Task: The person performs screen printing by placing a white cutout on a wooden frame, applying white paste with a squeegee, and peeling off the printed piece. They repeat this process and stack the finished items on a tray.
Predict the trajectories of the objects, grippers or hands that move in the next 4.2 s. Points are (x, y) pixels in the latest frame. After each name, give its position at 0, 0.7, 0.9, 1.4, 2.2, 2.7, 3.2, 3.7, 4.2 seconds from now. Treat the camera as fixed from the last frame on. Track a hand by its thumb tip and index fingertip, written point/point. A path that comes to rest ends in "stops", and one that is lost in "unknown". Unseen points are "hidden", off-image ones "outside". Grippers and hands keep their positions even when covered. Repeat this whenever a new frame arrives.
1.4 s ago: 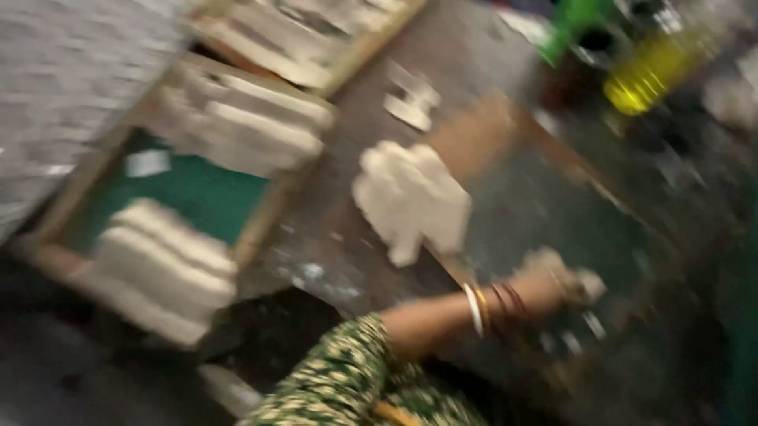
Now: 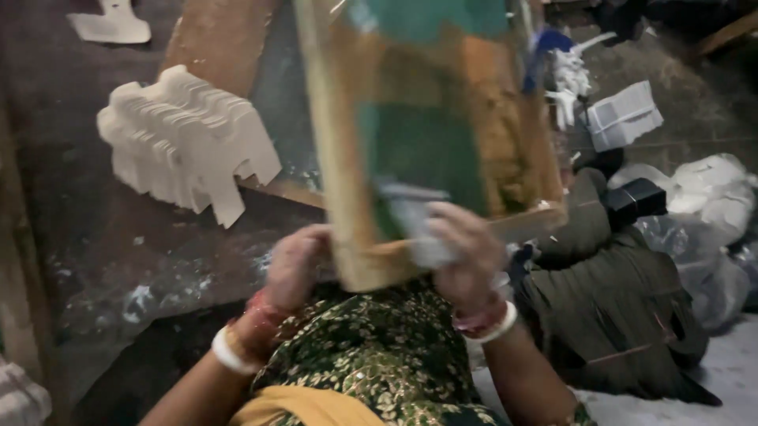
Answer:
wooden screen printing frame with green mesh: (432, 118) (407, 117) (411, 118) (399, 122) (431, 115) (560, 115) (567, 111) (549, 144) (523, 136)
small squeegee: (415, 215) (502, 159) (411, 169) (365, 128) (495, 238) (543, 229) (595, 219) (652, 208) (628, 192)
white cutout piece: hidden hidden hidden hidden (342, 192) (316, 92) hidden hidden hidden
white cutout piece: (235, 156) (235, 156) (235, 156) (235, 156) (235, 156) (235, 156) (275, 173) (396, 163) (389, 183)
left hand: (329, 251)/(346, 242) (333, 288)/(314, 263) (331, 286)/(314, 261) (321, 294)/(300, 269) (350, 292)/(345, 243) (300, 132)/(302, 121) (306, 205)/(307, 189) (417, 189)/(426, 178) (404, 227)/(421, 212)
right hand: (442, 234)/(441, 219) (497, 176)/(508, 166) (416, 189)/(423, 190) (377, 146)/(369, 131) (476, 249)/(480, 229) (598, 253)/(630, 266) (608, 265)/(644, 273) (641, 252)/(686, 238) (621, 243)/(653, 252)

